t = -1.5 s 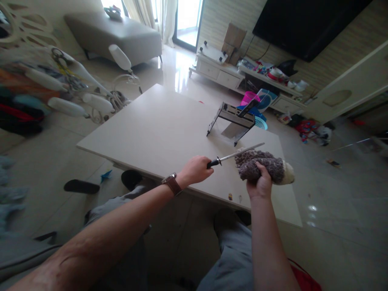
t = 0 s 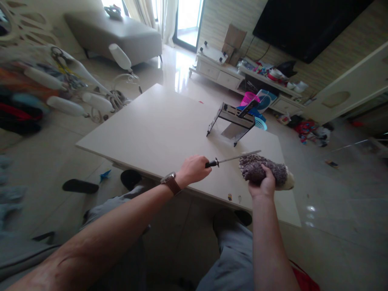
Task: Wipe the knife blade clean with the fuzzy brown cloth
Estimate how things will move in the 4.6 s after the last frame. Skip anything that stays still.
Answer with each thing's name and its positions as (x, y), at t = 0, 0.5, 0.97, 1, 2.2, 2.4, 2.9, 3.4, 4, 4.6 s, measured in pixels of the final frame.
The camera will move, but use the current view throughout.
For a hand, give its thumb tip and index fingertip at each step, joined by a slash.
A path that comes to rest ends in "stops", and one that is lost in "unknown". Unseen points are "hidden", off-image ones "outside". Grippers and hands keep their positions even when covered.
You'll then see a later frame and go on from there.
black-handled knife with thin steel blade: (229, 159) (237, 164) (234, 169) (234, 169) (237, 163) (234, 163) (236, 162) (237, 163) (240, 161) (235, 160)
fuzzy brown cloth: (266, 171) (240, 164) (276, 173) (278, 175) (246, 164) (244, 164) (237, 164) (249, 163) (241, 162) (236, 161)
left hand: (208, 168)/(206, 171) (216, 175)/(212, 180) (210, 174)/(207, 177) (210, 173)/(207, 177) (215, 173)/(210, 177) (212, 172)/(210, 175) (215, 172)/(212, 174) (217, 175)/(210, 179) (221, 179)/(212, 179) (220, 178)/(212, 180)
right hand: (260, 165)/(262, 163) (233, 164)/(236, 161) (269, 167)/(275, 166) (270, 168)/(275, 166) (236, 163)/(244, 159) (236, 162)/(241, 159) (227, 164)/(233, 161) (241, 163)/(245, 160) (229, 164)/(235, 161) (226, 168)/(229, 164)

